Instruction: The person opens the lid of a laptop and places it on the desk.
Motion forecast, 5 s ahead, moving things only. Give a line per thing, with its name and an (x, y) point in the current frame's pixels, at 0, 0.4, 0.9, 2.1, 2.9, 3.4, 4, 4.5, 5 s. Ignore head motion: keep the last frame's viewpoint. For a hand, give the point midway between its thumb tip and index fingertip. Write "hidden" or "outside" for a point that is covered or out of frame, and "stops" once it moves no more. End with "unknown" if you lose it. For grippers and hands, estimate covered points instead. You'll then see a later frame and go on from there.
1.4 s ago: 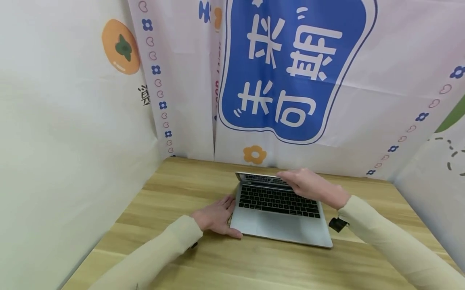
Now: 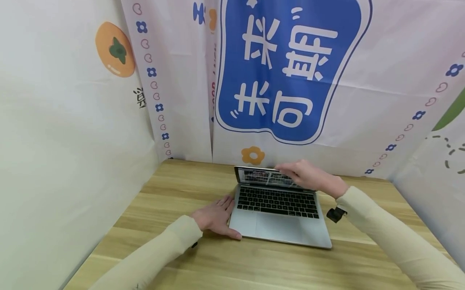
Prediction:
silver laptop: (278, 205) (278, 204) (279, 202) (279, 198) (279, 196) stops
right hand: (272, 172) (273, 168) (277, 164) (282, 155) (284, 150) (284, 149) (286, 146) (287, 145) (290, 144)

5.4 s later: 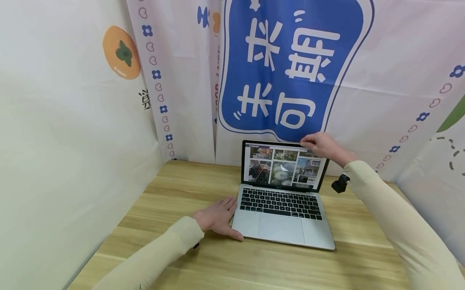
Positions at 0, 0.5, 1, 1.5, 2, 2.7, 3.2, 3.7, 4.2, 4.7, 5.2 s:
right hand: (294, 144) (296, 144) (299, 144) (300, 143) (305, 143) (310, 142) (313, 142) (315, 142) (317, 143) stops

